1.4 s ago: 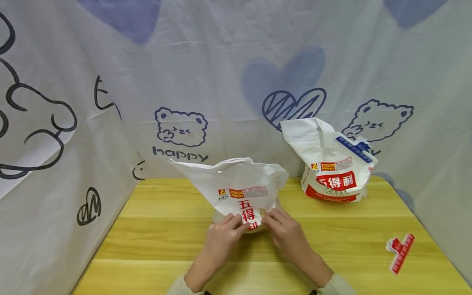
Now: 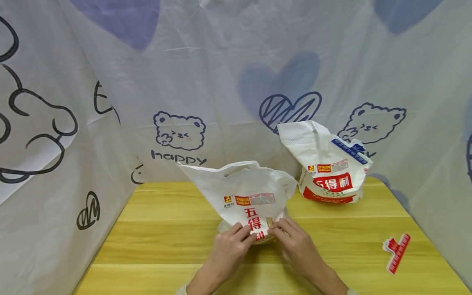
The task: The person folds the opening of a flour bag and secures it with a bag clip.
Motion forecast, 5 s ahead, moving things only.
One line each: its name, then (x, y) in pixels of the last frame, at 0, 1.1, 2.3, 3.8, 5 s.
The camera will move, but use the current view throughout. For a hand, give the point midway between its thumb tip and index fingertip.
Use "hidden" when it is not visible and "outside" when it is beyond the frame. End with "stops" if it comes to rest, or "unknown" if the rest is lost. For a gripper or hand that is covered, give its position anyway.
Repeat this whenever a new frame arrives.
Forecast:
left hand: (250, 230) (251, 215) (247, 157) (246, 168) (228, 168)
right hand: (268, 230) (283, 207) (292, 178) (282, 189) (278, 186)

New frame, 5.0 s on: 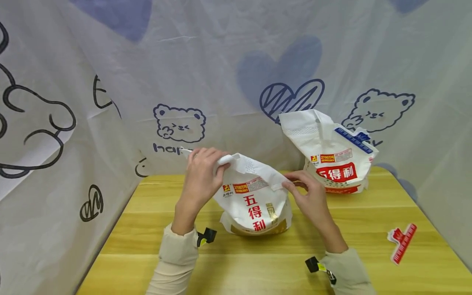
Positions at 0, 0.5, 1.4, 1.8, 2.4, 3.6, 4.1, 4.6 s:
left hand: (228, 161) (226, 161) (224, 162) (222, 164) (223, 165) (232, 170) (228, 166) (228, 165)

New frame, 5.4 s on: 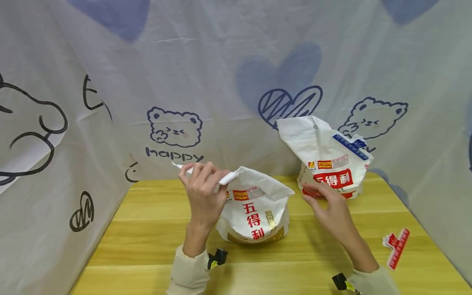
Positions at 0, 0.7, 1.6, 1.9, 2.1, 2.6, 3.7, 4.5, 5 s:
right hand: (299, 190) (313, 204) (322, 214) (326, 215) (328, 216) (336, 218) (353, 227) (364, 230) (373, 233)

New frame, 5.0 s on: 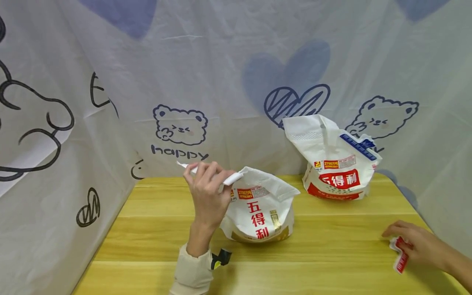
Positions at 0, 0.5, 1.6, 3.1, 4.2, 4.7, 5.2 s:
red and white bag clip: (402, 254) (401, 254) (405, 254) (400, 250) (402, 239) (401, 234) (406, 230)
right hand: (380, 236) (385, 241) (389, 241) (393, 240) (390, 233) (390, 226) (391, 222)

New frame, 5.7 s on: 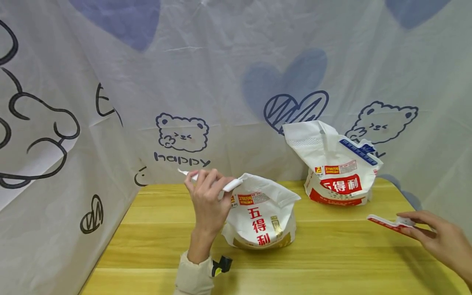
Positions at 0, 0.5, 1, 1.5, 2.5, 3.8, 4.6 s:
red and white bag clip: (392, 224) (388, 220) (385, 215) (383, 210) (378, 207) (364, 200) (356, 197)
right hand: (390, 220) (387, 215) (383, 211) (382, 208) (377, 201) (363, 195) (357, 192)

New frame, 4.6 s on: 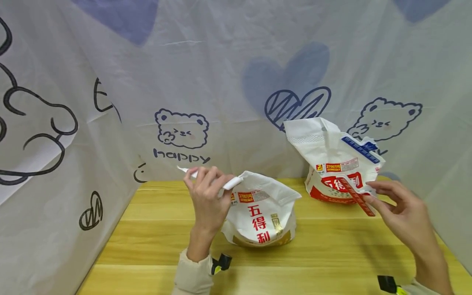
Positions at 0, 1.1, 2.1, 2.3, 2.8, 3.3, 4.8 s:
red and white bag clip: (358, 196) (342, 192) (329, 188) (327, 186) (321, 182) (315, 180) (297, 176)
right hand: (359, 190) (345, 189) (332, 184) (331, 183) (325, 181) (319, 178) (299, 174)

